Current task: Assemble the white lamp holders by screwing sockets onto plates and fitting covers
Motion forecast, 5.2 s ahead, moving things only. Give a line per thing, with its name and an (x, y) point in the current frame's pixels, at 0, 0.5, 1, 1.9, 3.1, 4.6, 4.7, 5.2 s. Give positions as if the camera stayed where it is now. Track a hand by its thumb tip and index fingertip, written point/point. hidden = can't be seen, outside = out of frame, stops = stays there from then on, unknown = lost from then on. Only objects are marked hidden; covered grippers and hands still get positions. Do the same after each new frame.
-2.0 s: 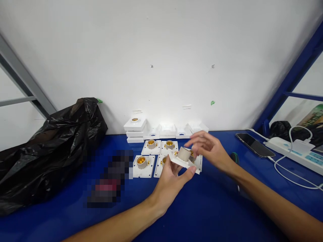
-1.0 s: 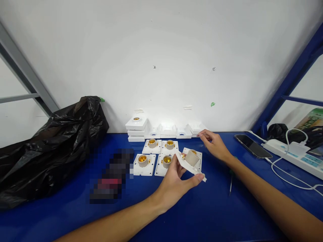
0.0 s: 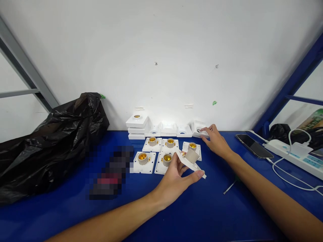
white base plate with brass socket: (191, 161) (190, 163) (184, 163) (181, 164) (187, 162) (183, 153) (182, 152) (180, 147)
white square cover: (200, 130) (201, 125) (190, 143) (190, 156) (196, 154) (189, 144) (190, 144) (191, 147)
left hand: (204, 171)/(191, 152) (205, 177)/(190, 156) (201, 173)/(178, 143) (200, 172)/(179, 144) (185, 153)/(203, 163) (179, 145)/(194, 150) (180, 145)/(195, 150) (181, 146)/(198, 154)
right hand: (201, 135)/(200, 132) (209, 125)/(207, 128) (191, 143)/(188, 144) (189, 166)/(181, 140) (199, 179)/(183, 140) (187, 158)/(184, 133) (188, 157)/(185, 134) (190, 162)/(185, 135)

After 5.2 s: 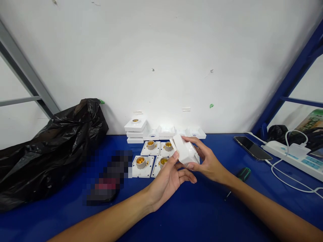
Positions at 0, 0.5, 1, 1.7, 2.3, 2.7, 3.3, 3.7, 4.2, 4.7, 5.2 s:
white base plate with brass socket: (177, 151) (175, 150) (175, 149) (170, 151) (169, 150) (176, 154) (184, 156) (182, 156) (183, 154) (184, 153) (185, 151)
white square cover: (186, 151) (186, 151) (184, 150) (179, 150) (176, 146) (179, 145) (183, 148) (181, 148) (182, 149) (183, 148) (183, 154)
left hand: (177, 149)/(194, 157) (179, 152)/(194, 156) (181, 153)/(191, 154) (181, 153)/(188, 154) (181, 152)/(184, 153) (183, 153)/(174, 145) (170, 154)/(176, 146) (166, 155)/(175, 146) (167, 156)/(175, 150) (169, 152)/(176, 146) (170, 153)/(181, 153)
right hand: (187, 165)/(182, 138) (188, 169)/(182, 138) (186, 169)/(182, 137) (186, 161)/(180, 142) (185, 158)/(181, 142) (190, 151)/(186, 140) (191, 151)/(187, 143) (189, 152)/(185, 144) (189, 152)/(185, 146) (189, 152)/(186, 144) (183, 158)/(179, 146)

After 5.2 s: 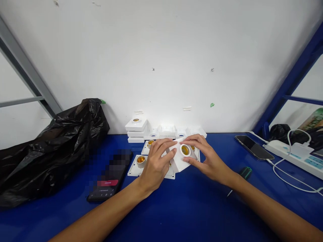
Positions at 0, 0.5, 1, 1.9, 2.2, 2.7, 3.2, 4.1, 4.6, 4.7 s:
white base plate with brass socket: (185, 151) (203, 142) (212, 148) hidden hidden hidden (210, 148) stops
white square cover: (184, 153) (203, 144) (212, 152) (210, 150) stops
white base plate with brass socket: (195, 152) (195, 152) (195, 152) (192, 143) (183, 154) (189, 166) (183, 152) (188, 160) (189, 168) (186, 166)
white square cover: (198, 132) (198, 132) (198, 132) (198, 132) (198, 132) (199, 133) (204, 126) (200, 141) (194, 159) (192, 158)
left hand: (171, 153)/(182, 153) (184, 168)/(189, 165) (184, 169)/(186, 166) (180, 155)/(170, 150) (193, 163)/(179, 147) (201, 174)/(183, 155) (196, 158)/(180, 146) (201, 173)/(185, 148) (192, 161)/(188, 151) (189, 158)/(190, 150)
right hand: (184, 158)/(180, 146) (199, 143)/(203, 141) (210, 151)/(213, 149) (191, 143)/(191, 134) (186, 153)/(184, 140) (200, 137)/(198, 134) (206, 122)/(203, 125) (199, 130)/(194, 133) (189, 141)/(185, 147) (191, 138)/(185, 144)

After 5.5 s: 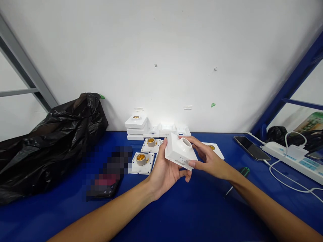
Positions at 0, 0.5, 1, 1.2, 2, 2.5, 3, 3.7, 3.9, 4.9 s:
white base plate with brass socket: hidden hidden (182, 142) hidden hidden hidden hidden (184, 132) (188, 135) (183, 143)
white square cover: (181, 150) (180, 149) (179, 150) (182, 149) (187, 143) (186, 143) (186, 140) (184, 137) (187, 133) (184, 143)
left hand: (167, 139)/(190, 145) (165, 139)/(188, 143) (163, 138)/(184, 139) (168, 138)/(187, 140) (171, 141)/(172, 129) (179, 150)/(185, 140) (178, 146)/(183, 137) (175, 149)/(187, 143) (180, 143)/(170, 123) (184, 150)/(184, 140)
right hand: (186, 164)/(179, 138) (184, 163)/(178, 137) (181, 170)/(178, 141) (185, 161)/(180, 139) (188, 152)/(187, 130) (189, 149)/(183, 134) (190, 146)/(188, 138) (195, 136)/(190, 128) (195, 138)/(193, 125) (191, 144)/(188, 139)

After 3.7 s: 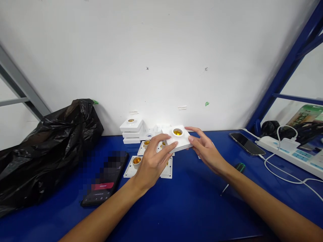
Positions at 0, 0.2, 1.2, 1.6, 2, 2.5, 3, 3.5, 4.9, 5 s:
white base plate with brass socket: (178, 133) (183, 136) (178, 144) (176, 148) (184, 151) (200, 132) (207, 129) (205, 129) hidden hidden
white square cover: (177, 138) (180, 134) (177, 144) (171, 142) (177, 146) (197, 133) (204, 130) (201, 131) (200, 137) (199, 137)
left hand: (170, 151)/(180, 144) (174, 144)/(163, 125) (178, 150)/(179, 141) (173, 144)/(170, 142) (178, 149)/(173, 152) (176, 160)/(179, 159) (176, 162)/(178, 164) stops
right hand: (188, 136)/(184, 129) (188, 139)/(187, 125) (185, 144)/(182, 139) (178, 153)/(181, 130) (175, 163)/(178, 130) (190, 138)/(198, 119) (199, 136)/(202, 121) (197, 137)/(199, 126) (200, 140)/(199, 134) (200, 140)/(199, 134)

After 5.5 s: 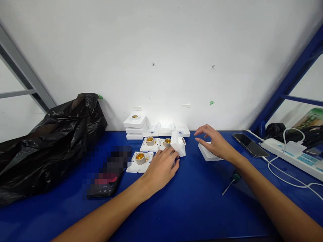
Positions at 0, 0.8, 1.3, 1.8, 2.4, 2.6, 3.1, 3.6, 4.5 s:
white square cover: (178, 143) (192, 152) (193, 152) (193, 152) (193, 152) (193, 152) (193, 152) (193, 152) hidden
white base plate with brass socket: (173, 166) (173, 166) (172, 165) (181, 153) (171, 146) (166, 144) (159, 146) (174, 150) (177, 159)
white square cover: (183, 130) (183, 130) (183, 130) (183, 130) (183, 130) (182, 131) (196, 127) (189, 139) (193, 150)
left hand: (177, 159)/(179, 162) (175, 156)/(177, 158) (175, 158)/(171, 157) (178, 146)/(174, 137) (164, 143)/(177, 144) (162, 142)/(172, 140) (161, 142)/(175, 142) (169, 145)/(178, 141) (170, 143)/(184, 152)
right hand: (196, 138)/(194, 136) (190, 152)/(185, 150) (188, 147)/(184, 148) (185, 143)/(183, 143) (187, 137)/(184, 135) (180, 135)/(180, 135) (205, 124)/(201, 123) (196, 130)/(190, 127) (192, 143)/(183, 133)

